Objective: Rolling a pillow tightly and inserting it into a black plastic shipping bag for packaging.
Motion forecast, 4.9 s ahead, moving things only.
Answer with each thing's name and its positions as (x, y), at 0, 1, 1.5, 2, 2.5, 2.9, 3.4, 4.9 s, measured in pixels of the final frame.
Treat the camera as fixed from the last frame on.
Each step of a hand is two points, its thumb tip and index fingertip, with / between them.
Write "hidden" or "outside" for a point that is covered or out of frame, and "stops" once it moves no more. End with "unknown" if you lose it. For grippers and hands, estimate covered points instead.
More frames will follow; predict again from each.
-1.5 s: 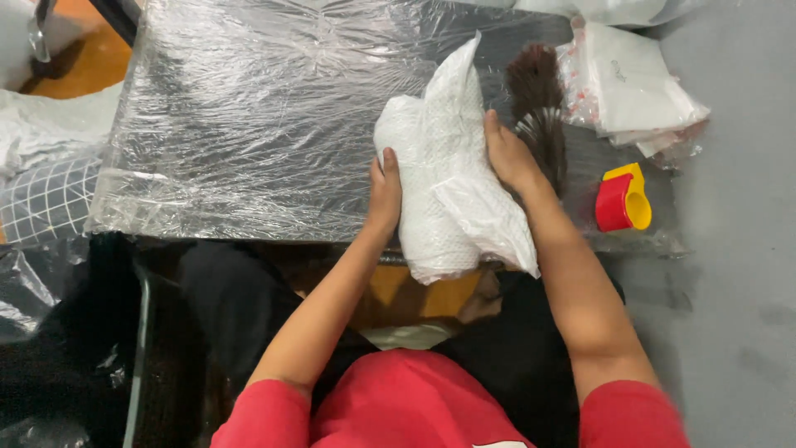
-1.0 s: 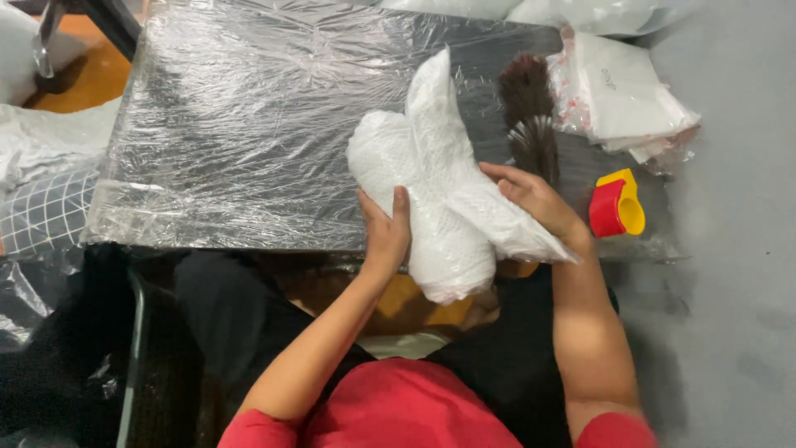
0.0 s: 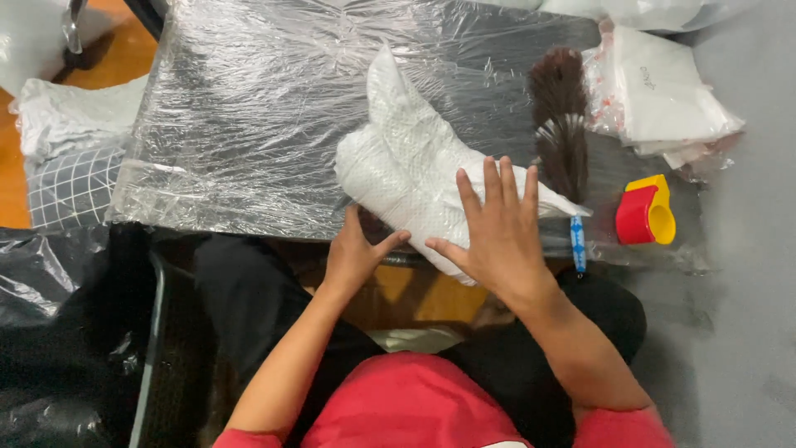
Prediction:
white rolled pillow in clear plastic: (420, 187) (431, 167) (428, 161) (432, 164) (431, 159) (429, 168) (444, 179) (426, 168)
left hand: (412, 237)/(368, 210) (467, 96)/(478, 75) (454, 106)/(426, 120) (453, 107)/(424, 126) (453, 78)/(453, 72) (411, 192)/(377, 105) (424, 224)/(385, 141) (336, 173)/(349, 151)
right hand: (424, 242)/(460, 174) (446, 139)/(464, 102) (426, 156)/(444, 122) (419, 158)/(438, 113) (421, 161)/(435, 127) (423, 168)/(435, 135) (496, 142)/(513, 134) (517, 369)/(530, 384)

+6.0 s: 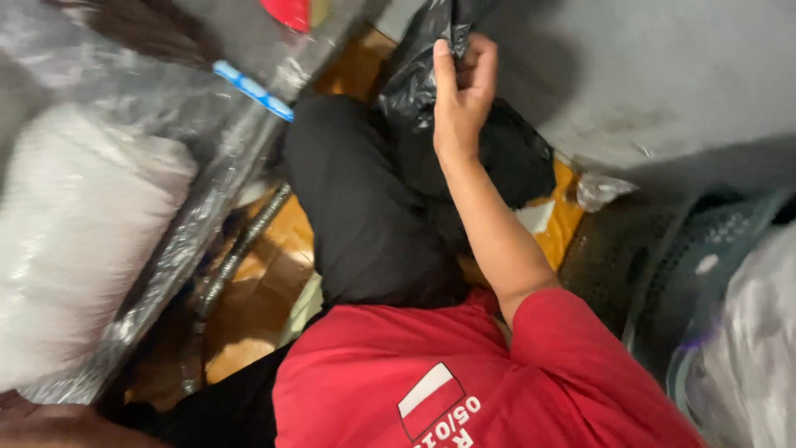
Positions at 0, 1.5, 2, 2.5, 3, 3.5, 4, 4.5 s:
white rolled pillow in clear plastic: (75, 236) outside stops
black plastic shipping bag: (425, 62) outside outside outside outside outside outside outside
right hand: (441, 52)/(455, 42) outside outside outside outside outside (54, 316)/(15, 272) (59, 322)/(39, 321)

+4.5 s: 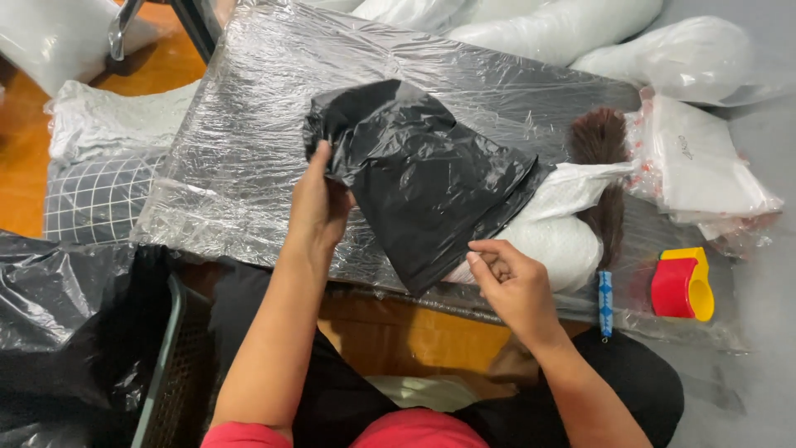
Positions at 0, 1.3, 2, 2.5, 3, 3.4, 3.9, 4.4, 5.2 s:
white rolled pillow in clear plastic: (535, 236) (535, 236) (535, 236) (491, 214) (497, 217) (502, 258) (542, 267) (477, 326) (473, 240)
black plastic shipping bag: (420, 174) (426, 154) (447, 135) (381, 140) (384, 125) (308, 116) (377, 131) (397, 142) (385, 116)
left hand: (323, 145)/(341, 148) (386, 184)/(392, 163) (367, 174)/(376, 145) (329, 149)/(322, 133) (339, 152)/(330, 133) (284, 113)/(256, 106) (330, 158)/(318, 135) (380, 159)/(360, 158) (407, 178)/(403, 169)
right hand: (472, 259)/(470, 249) (460, 261)/(448, 237) (465, 256)/(494, 208) (463, 269)/(483, 173) (472, 270)/(483, 176) (505, 322)/(514, 219) (562, 320)/(584, 225) (518, 384)/(497, 273) (450, 258)/(502, 184)

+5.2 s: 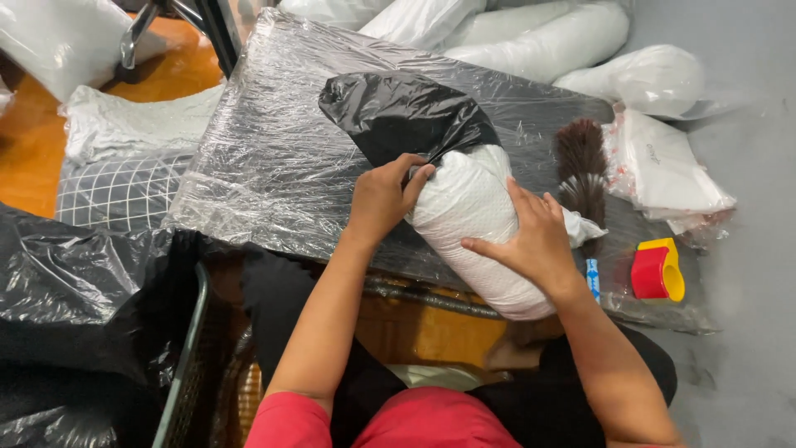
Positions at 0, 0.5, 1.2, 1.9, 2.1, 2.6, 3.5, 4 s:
white rolled pillow in clear plastic: (485, 230) (488, 230) (494, 217) (491, 230) (484, 236) (494, 234) (497, 233) (501, 233)
black plastic shipping bag: (408, 118) (402, 129) (447, 128) (483, 102) (492, 110) (498, 123) (515, 142) (515, 141)
left hand: (427, 172)/(422, 165) (442, 181)/(447, 172) (445, 176)/(400, 159) (464, 221)/(429, 151) (466, 227)/(432, 151) (467, 221)/(435, 151) (455, 203)/(445, 142) (473, 223)/(450, 138)
right hand: (464, 248)/(509, 181) (455, 246)/(500, 182) (459, 226)/(519, 176) (447, 234)/(536, 201) (479, 252)/(529, 214) (535, 186)/(560, 141) (540, 215)/(585, 158) (536, 223)/(556, 168)

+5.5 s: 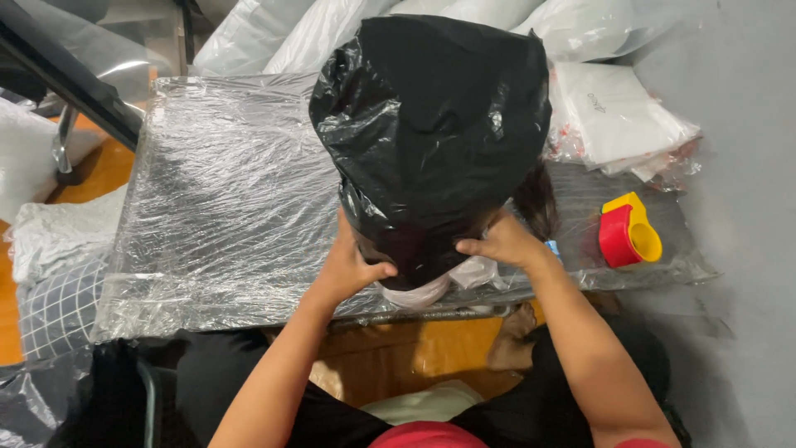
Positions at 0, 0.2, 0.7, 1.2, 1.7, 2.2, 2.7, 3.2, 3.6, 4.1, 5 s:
white rolled pillow in clear plastic: (423, 289) (422, 292) (426, 295) (430, 261) (416, 240) (407, 231) (414, 235) (412, 240) (413, 234) stops
black plastic shipping bag: (429, 143) (436, 146) (444, 166) (409, 135) (397, 138) (386, 144) (388, 150) (389, 151) (393, 144) (403, 151) (403, 152)
left hand: (405, 273)/(353, 185) (417, 275)/(357, 192) (415, 289)/(362, 207) (389, 224)/(361, 200) (386, 214)/(363, 213) (389, 233)/(348, 203) (397, 230)/(383, 222) (375, 216)/(360, 218) (370, 199)/(348, 204) (399, 238)/(352, 206) (399, 232)/(365, 190)
right hand: (456, 254)/(456, 209) (453, 259)/(453, 225) (459, 276)/(463, 246) (466, 245)/(477, 203) (465, 211)/(468, 201) (451, 210)/(451, 191) (451, 212)/(449, 199) (451, 203)/(457, 210) (459, 184)/(466, 177) (444, 215)/(456, 199) (446, 216)/(446, 188)

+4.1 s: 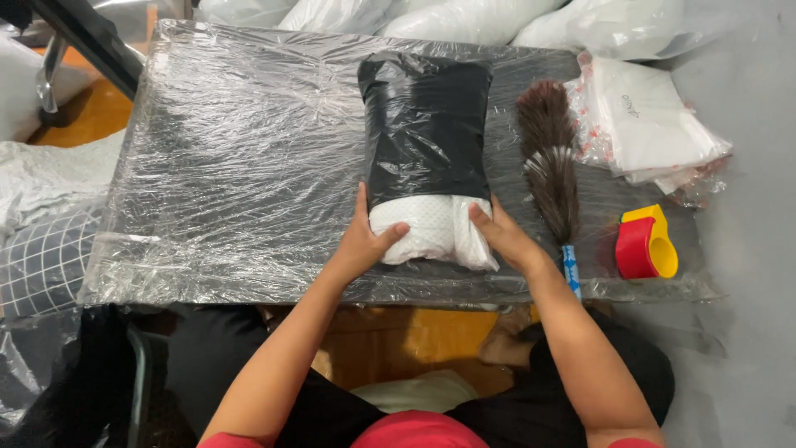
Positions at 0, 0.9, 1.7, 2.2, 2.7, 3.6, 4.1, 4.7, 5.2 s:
white rolled pillow in clear plastic: (429, 224) (430, 221) (430, 228) (404, 241) (402, 250) (404, 253) (401, 277) (397, 283) (400, 257)
black plastic shipping bag: (425, 129) (429, 131) (428, 140) (411, 145) (407, 151) (413, 149) (416, 170) (414, 179) (409, 157)
left hand: (413, 223)/(364, 182) (415, 217)/(383, 169) (418, 252)/(379, 191) (407, 267)/(346, 216) (403, 266)/(343, 226) (400, 272)/(348, 225) (401, 282)/(350, 232) (374, 269)/(350, 239) (392, 275)/(350, 227)
right hand: (462, 203)/(473, 186) (466, 205)/(470, 175) (450, 242)/(487, 188) (408, 257)/(466, 202) (396, 271)/(461, 214) (404, 270)/(465, 216) (411, 290)/(471, 242) (407, 292)/(464, 245) (405, 271)/(461, 221)

